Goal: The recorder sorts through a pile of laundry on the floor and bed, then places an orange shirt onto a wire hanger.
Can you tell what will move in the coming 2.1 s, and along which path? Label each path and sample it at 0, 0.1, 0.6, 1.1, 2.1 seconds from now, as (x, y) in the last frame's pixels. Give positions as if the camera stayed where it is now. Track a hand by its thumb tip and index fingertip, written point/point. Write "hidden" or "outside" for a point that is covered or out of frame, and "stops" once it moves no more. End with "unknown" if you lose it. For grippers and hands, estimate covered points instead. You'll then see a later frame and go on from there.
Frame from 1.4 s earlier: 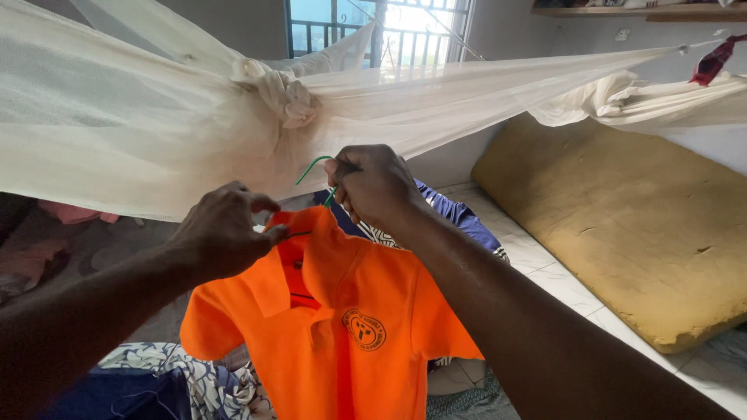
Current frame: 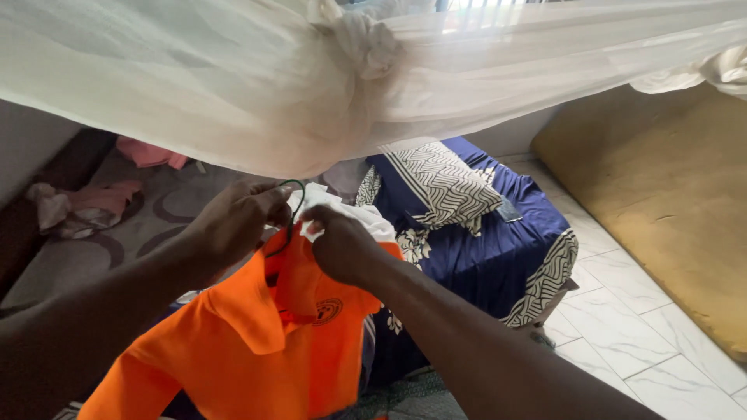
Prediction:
orange polo shirt: (268, 344) (247, 348) (245, 320) (241, 297) (243, 306)
green wire hanger: (287, 239) (271, 242) (226, 237) (237, 211) hidden
left hand: (284, 190)/(285, 217) (267, 195)/(265, 222) (220, 265)/(213, 231) (221, 258)/(224, 253) (337, 351)/(334, 350)
right hand: (319, 241)/(305, 224) (307, 263)/(293, 248) (274, 264)/(260, 255) (275, 246)/(268, 231) (350, 363)/(354, 346)

